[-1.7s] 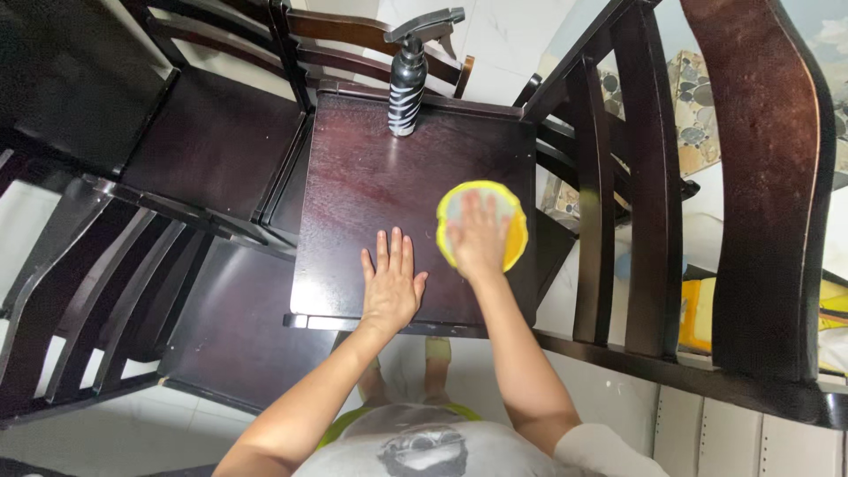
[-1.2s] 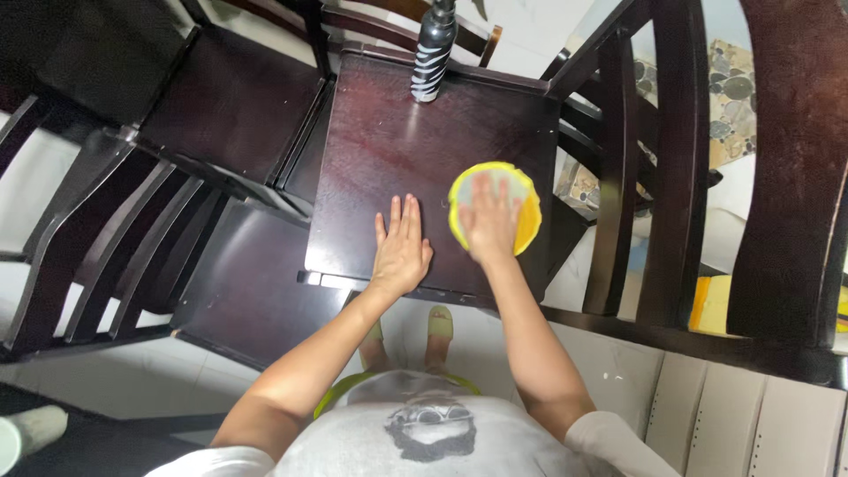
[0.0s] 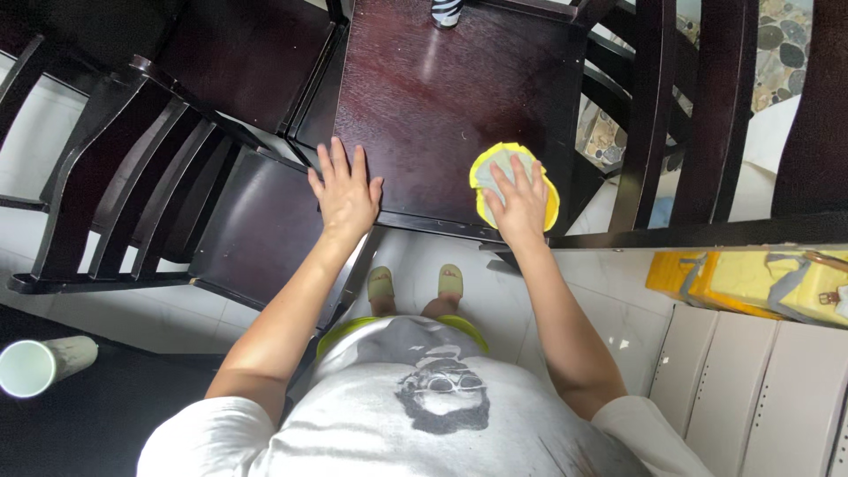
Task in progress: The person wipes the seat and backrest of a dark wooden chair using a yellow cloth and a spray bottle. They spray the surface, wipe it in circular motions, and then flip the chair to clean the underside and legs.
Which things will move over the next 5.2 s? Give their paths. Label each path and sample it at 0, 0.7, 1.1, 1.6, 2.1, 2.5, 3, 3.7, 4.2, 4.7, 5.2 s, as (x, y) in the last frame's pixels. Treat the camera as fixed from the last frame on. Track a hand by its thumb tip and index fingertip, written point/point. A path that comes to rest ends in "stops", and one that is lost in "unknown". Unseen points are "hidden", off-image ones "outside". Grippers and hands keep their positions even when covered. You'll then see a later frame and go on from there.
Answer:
round yellow cleaning cloth: (513, 187) (498, 200) (513, 205) (516, 212) (499, 212) (488, 207) (447, 181) (416, 183) (381, 188) (387, 155) (462, 130)
left hand: (380, 182)/(361, 145) (383, 180)/(359, 146) (381, 182)/(361, 148) (382, 181)/(363, 146) (382, 179)/(362, 143) (381, 179)/(360, 145) (380, 179)/(359, 145) (349, 164)/(326, 137) (313, 156)/(305, 137) (318, 156)/(309, 136) (350, 163)/(330, 134)
right hand: (481, 193)/(490, 167) (471, 209)/(477, 182) (485, 223)/(500, 194) (507, 243)/(506, 211) (490, 236)/(496, 214) (480, 235)/(478, 207) (436, 210)/(428, 187) (405, 219)/(396, 207) (374, 226)/(371, 219) (368, 189)/(352, 167) (433, 158)/(424, 130)

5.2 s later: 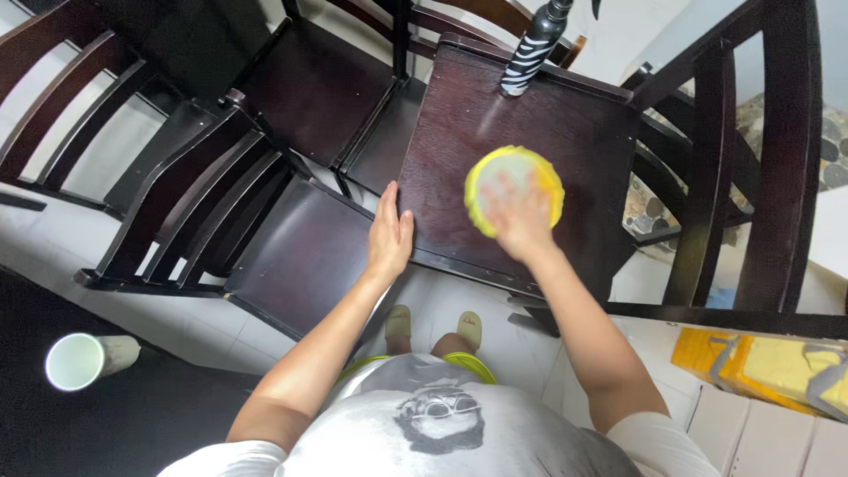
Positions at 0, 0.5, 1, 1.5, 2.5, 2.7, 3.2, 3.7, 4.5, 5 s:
round yellow cleaning cloth: (513, 192) (544, 195) (553, 189) (556, 189) (560, 227) (559, 201) (554, 187) (566, 154) (473, 192) (475, 194)
left hand: (406, 212)/(390, 184) (432, 229)/(410, 191) (430, 228)/(411, 194) (430, 229)/(412, 194) (425, 234)/(433, 200) (426, 234)/(433, 203) (433, 237)/(431, 204) (435, 239)/(435, 206) (436, 241)/(429, 201) (436, 242)/(427, 202)
right hand: (482, 214)/(475, 188) (510, 209)/(515, 182) (518, 198)/(528, 172) (518, 197)/(535, 167) (527, 230)/(547, 206) (524, 202)/(546, 176) (517, 190)/(538, 164) (533, 153)/(558, 131) (444, 220)/(445, 184) (442, 218)/(447, 183)

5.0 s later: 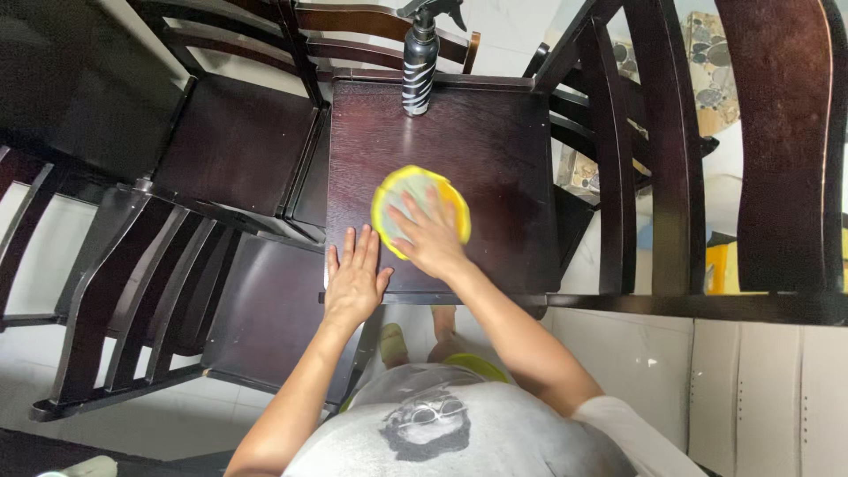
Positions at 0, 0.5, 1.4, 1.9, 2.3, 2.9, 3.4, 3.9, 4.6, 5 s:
round yellow cleaning cloth: (420, 212) (436, 199) (470, 253) (644, 262) (644, 237) (633, 226) (623, 204) (644, 190) (623, 151) (607, 154)
left hand: (390, 271)/(372, 233) (391, 269)/(375, 232) (458, 238)/(453, 221) (626, 315)/(637, 281) (637, 295)/(654, 252) (635, 269)/(641, 225) (631, 239)/(622, 193) (646, 241)/(651, 187) (625, 205)/(621, 156) (634, 219)/(621, 161)
right hand: (393, 243)/(389, 208) (415, 222)/(410, 194) (501, 229)/(485, 224) outside outside outside (833, 316)/(838, 263) (622, 324)/(628, 305) (632, 194)/(662, 158) (633, 196)/(664, 163)

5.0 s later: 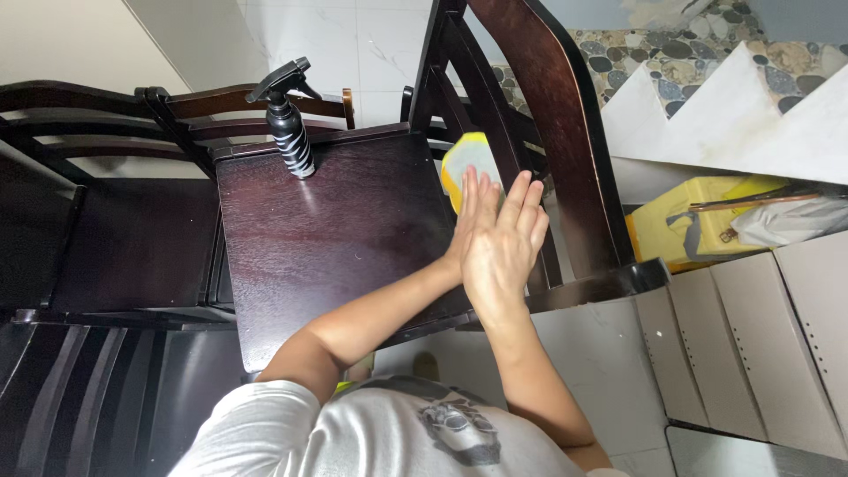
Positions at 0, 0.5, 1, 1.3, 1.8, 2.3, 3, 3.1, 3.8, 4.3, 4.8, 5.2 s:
round yellow cleaning cloth: (470, 174) (465, 154) (446, 115) (434, 99) (447, 122) (459, 107) (471, 88) (468, 70) (493, 114) (492, 87) (491, 83) (475, 36)
left hand: (512, 225)/(484, 178) (485, 168)/(452, 143) (458, 118)/(436, 109) (459, 115)/(431, 85) (472, 144)/(452, 111) (465, 139)/(463, 104) (495, 116)/(475, 78) (489, 92)/(465, 57) (506, 156)/(508, 115) (508, 119)/(521, 106) (506, 113)/(521, 103) (492, 56)/(503, 42)
right hand: (485, 212)/(501, 178) (483, 213)/(489, 171) (487, 214)/(492, 179) (489, 212)/(491, 176) (489, 206)/(494, 172) (492, 208)/(495, 171) (488, 209)/(492, 173) (489, 210)/(490, 172) (487, 209)/(486, 176) (489, 210)/(486, 189) (489, 209)/(483, 186) (509, 186)/(517, 150)

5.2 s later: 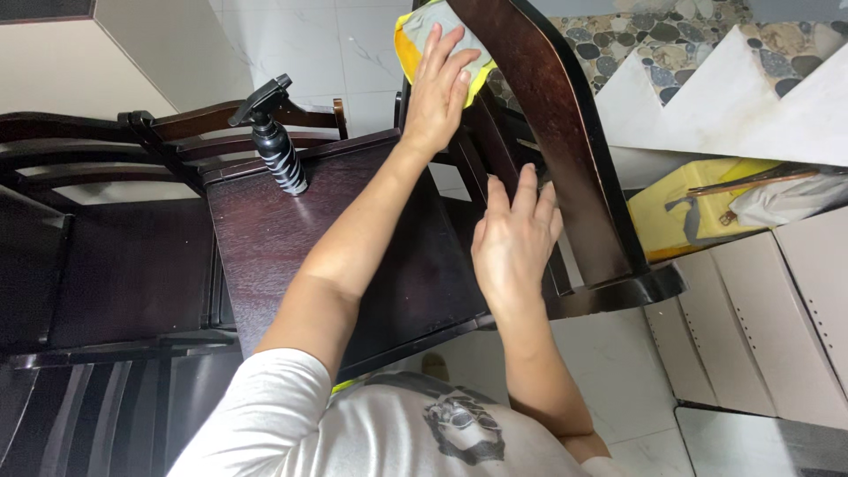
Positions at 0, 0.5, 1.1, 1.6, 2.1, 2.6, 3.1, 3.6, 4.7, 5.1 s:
round yellow cleaning cloth: (444, 52) (478, 116) (475, 145) (460, 138) (459, 140) (503, 254) (517, 281) (530, 301) (538, 242) (562, 274)
left hand: (463, 73)/(474, 56) (483, 157)/(500, 130) (482, 193)/(493, 167) (462, 190)/(488, 153) (455, 173)/(481, 150) (485, 261)/(490, 236) (497, 291)/(524, 264) (510, 317)/(535, 296) (539, 253)/(532, 194) (538, 300)/(549, 246)
right hand: (490, 215)/(496, 177) (489, 207)/(495, 164) (485, 197)/(497, 156) (485, 203)/(491, 160) (584, 282)/(579, 272) (581, 281)/(570, 278) (585, 292)/(566, 293) (592, 293)/(569, 296) (585, 293)/(570, 304) (588, 290)/(576, 305)

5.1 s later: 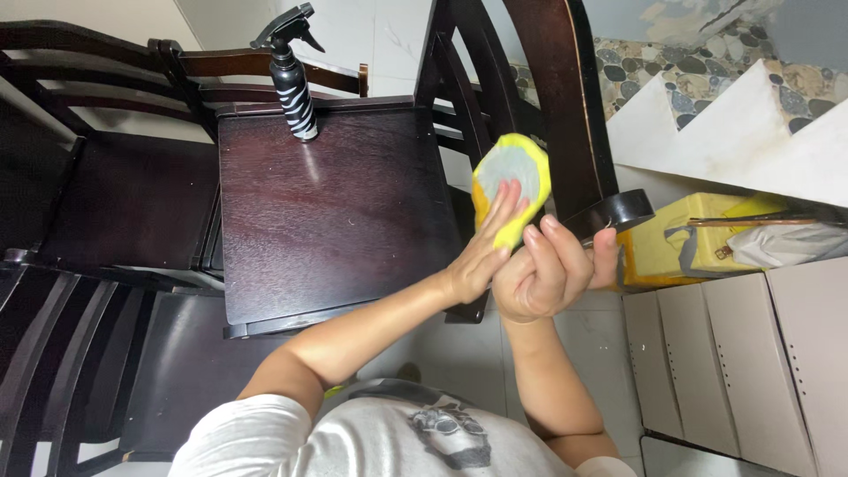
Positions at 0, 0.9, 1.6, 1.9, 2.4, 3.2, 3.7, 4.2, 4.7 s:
round yellow cleaning cloth: (511, 189) (503, 173) (552, 139) (553, 106) (531, 55) (365, 254) (341, 274) (342, 263) (392, 293)
left hand: (502, 246)/(520, 198) (479, 182)/(501, 165) (536, 210)/(566, 152) (538, 179)/(560, 116) (543, 128)/(540, 61) (350, 235)/(326, 209) (344, 321)/(319, 283) (340, 320)/(314, 280) (331, 314)/(276, 281)
right hand: (544, 227)/(529, 236) (548, 230)/(534, 232) (527, 258)/(601, 246) (523, 255)/(594, 234) (519, 258)/(588, 236) (537, 248)/(599, 236) (428, 253)/(416, 238) (343, 252)/(357, 219) (393, 326)/(379, 294)

